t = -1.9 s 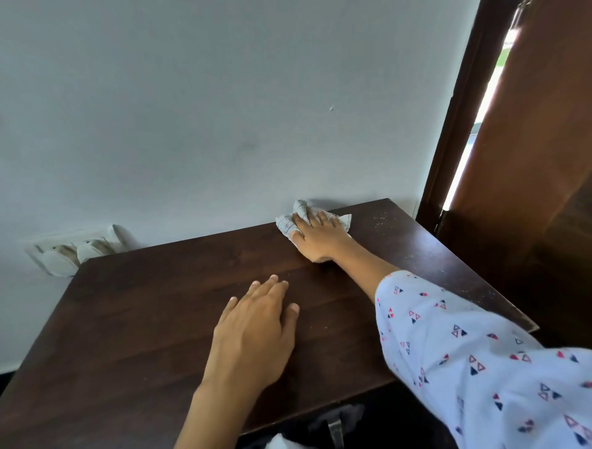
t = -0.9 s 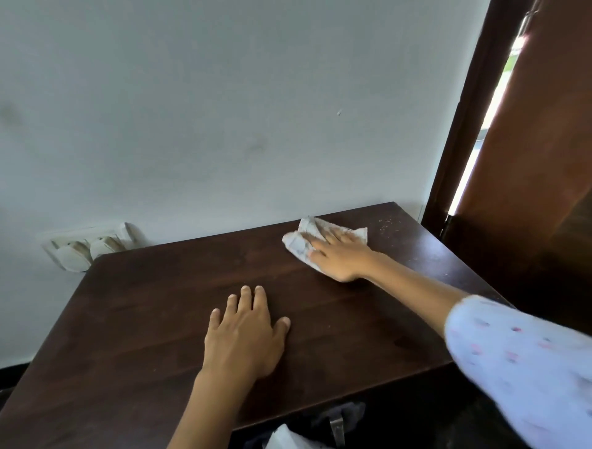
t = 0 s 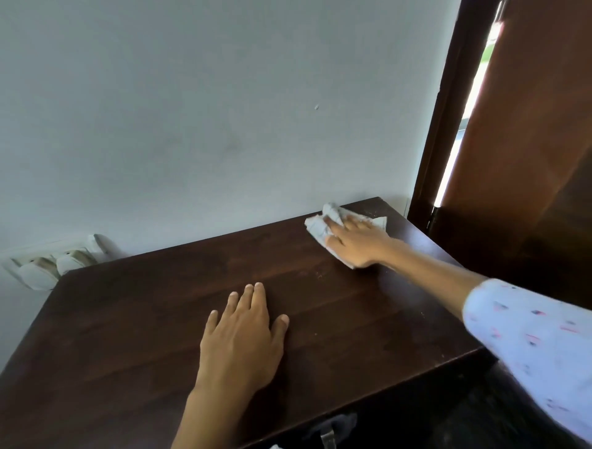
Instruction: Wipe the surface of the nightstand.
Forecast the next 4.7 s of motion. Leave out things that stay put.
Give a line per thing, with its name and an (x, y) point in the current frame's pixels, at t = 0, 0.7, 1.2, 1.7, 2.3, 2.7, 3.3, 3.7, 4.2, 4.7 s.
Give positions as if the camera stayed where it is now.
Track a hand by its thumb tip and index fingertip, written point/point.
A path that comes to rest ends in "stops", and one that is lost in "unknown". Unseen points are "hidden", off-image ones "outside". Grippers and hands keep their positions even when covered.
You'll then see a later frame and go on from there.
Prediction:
white checked cleaning cloth: (342, 231) (329, 238) (355, 265) (359, 265) (345, 302) (425, 308) (426, 318) (385, 274) (393, 255) (382, 226)
left hand: (284, 305)/(258, 269) (298, 309)/(274, 273) (305, 312)/(282, 274) (261, 320)/(265, 266) (296, 339)/(305, 294) (328, 357)/(333, 302) (368, 345)/(371, 289) (348, 329)/(355, 279) (361, 304)/(371, 255) (356, 295)/(359, 245)
right hand: (328, 234)/(327, 214) (311, 252)/(311, 224) (328, 274)/(334, 246) (341, 264)/(337, 242) (323, 313)/(317, 277) (404, 322)/(397, 283) (405, 324)/(399, 284) (369, 281)/(367, 250) (376, 263)/(377, 234) (364, 231)/(368, 210)

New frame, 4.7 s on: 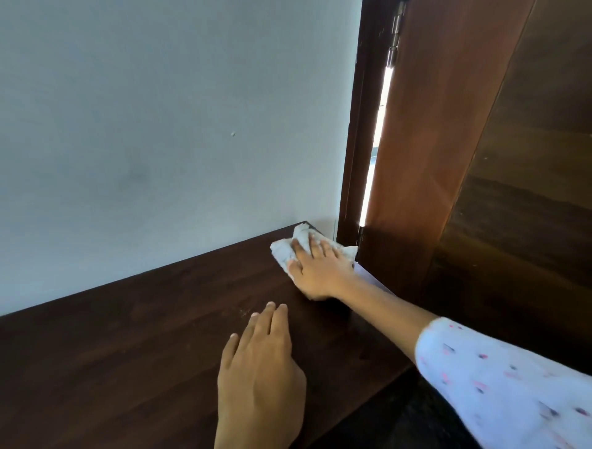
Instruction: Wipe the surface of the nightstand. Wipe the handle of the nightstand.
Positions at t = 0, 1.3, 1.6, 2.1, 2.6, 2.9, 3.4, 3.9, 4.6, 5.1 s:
white checked cleaning cloth: (309, 251) (280, 266) (305, 233) (407, 334) (362, 281) (400, 329) (361, 412) outside outside outside
left hand: (279, 334)/(281, 277) (290, 328)/(290, 271) (283, 332)/(287, 274) (284, 333)/(291, 273) (266, 348)/(277, 283) (180, 397)/(197, 311) outside outside outside outside
right hand: (291, 258)/(295, 235) (273, 279)/(257, 254) (294, 240)/(292, 221) (414, 355)/(376, 307) (349, 283)/(343, 255) (390, 336)/(379, 325) (346, 444)/(337, 377) outside outside outside

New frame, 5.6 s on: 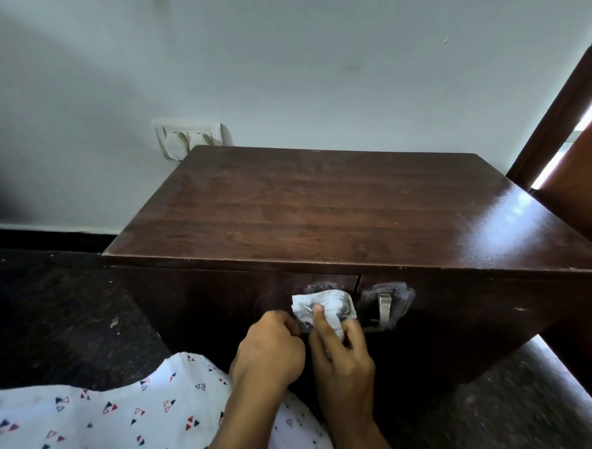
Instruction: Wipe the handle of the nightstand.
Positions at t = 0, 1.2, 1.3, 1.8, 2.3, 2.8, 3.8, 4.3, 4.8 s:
white checked cleaning cloth: (325, 310) (328, 330) (326, 331) (342, 367) (391, 318) (387, 317) (392, 342) (387, 341) (381, 331)
left hand: (291, 336)/(303, 335) (291, 335)/(301, 329) (291, 334)/(299, 329) (301, 335)/(322, 330) (343, 339)/(357, 319) (343, 344)/(353, 324) (339, 340)/(352, 327) stops
right hand: (314, 324)/(309, 308) (321, 337)/(318, 333) (321, 342)/(318, 336) (333, 380)/(333, 364) (382, 328)/(381, 307) (377, 332)/(375, 308) (383, 350)/(389, 323) (379, 347)/(382, 332) (370, 335)/(372, 337)

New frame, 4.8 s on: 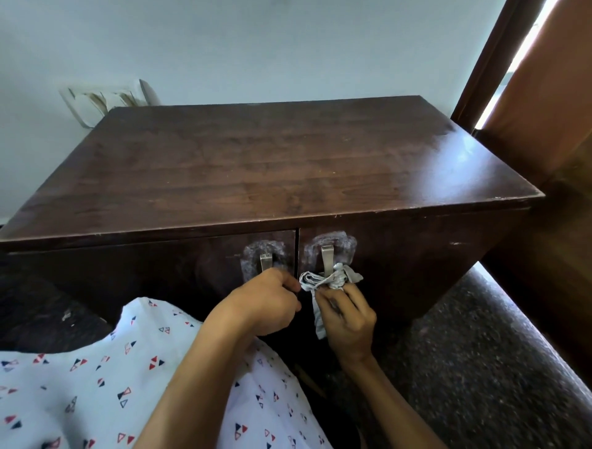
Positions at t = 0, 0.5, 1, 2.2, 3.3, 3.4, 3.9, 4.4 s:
white checked cleaning cloth: (329, 282) (338, 282) (327, 297) (349, 265) (328, 251) (329, 256) (318, 278) (320, 283)
left hand: (283, 298)/(300, 285) (282, 296)/(298, 285) (285, 297)/(299, 288) (292, 293)/(300, 288) (298, 292)/(306, 281) (294, 291)/(302, 282) (279, 297)/(285, 290) (279, 297)/(285, 287)
right hand: (319, 287)/(321, 290) (329, 288)/(326, 287) (323, 304)/(319, 303) (339, 274)/(337, 270) (314, 261)/(315, 254) (313, 262)/(315, 253) (306, 278)/(306, 280) (291, 293)/(304, 271)

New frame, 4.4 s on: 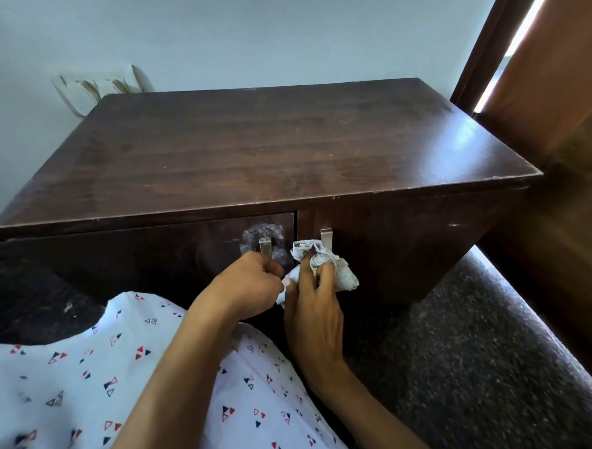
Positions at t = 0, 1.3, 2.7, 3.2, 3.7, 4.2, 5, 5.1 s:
white checked cleaning cloth: (319, 267) (357, 219) (298, 259) (297, 249) (289, 236) (289, 224) (256, 264) (256, 262)
left hand: (279, 280)/(284, 271) (265, 278)/(278, 274) (233, 282)/(243, 284) (241, 277)/(252, 270) (241, 280)/(250, 275) (243, 284)/(249, 278) (224, 283)/(214, 285) (220, 279)/(211, 277)
right hand: (291, 276)/(303, 254) (346, 237)/(335, 218) (288, 277)/(280, 263) (294, 269)/(285, 255) (283, 252)/(271, 235) (285, 242)/(275, 224) (229, 288)/(232, 250) (226, 283)/(236, 245)

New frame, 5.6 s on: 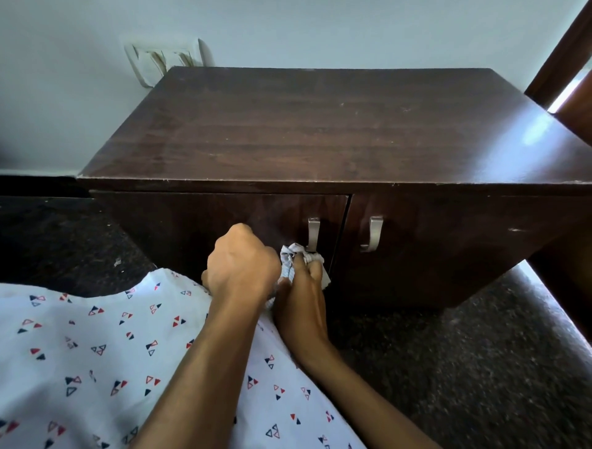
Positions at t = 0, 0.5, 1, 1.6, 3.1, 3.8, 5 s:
white checked cleaning cloth: (302, 263) (298, 236) (293, 246) (321, 263) (319, 226) (313, 277) (336, 273)
left hand: (262, 247)/(258, 243) (265, 238)/(257, 233) (257, 236)/(259, 234) (253, 230)/(259, 226) (277, 248)/(286, 242) (275, 251)/(294, 238) (270, 253)/(286, 246)
right hand: (285, 274)/(287, 239) (287, 256)/(283, 239) (257, 269)/(286, 228) (321, 276)/(311, 271) (290, 234)/(301, 220) (318, 264)/(301, 265) (330, 281)/(339, 267)

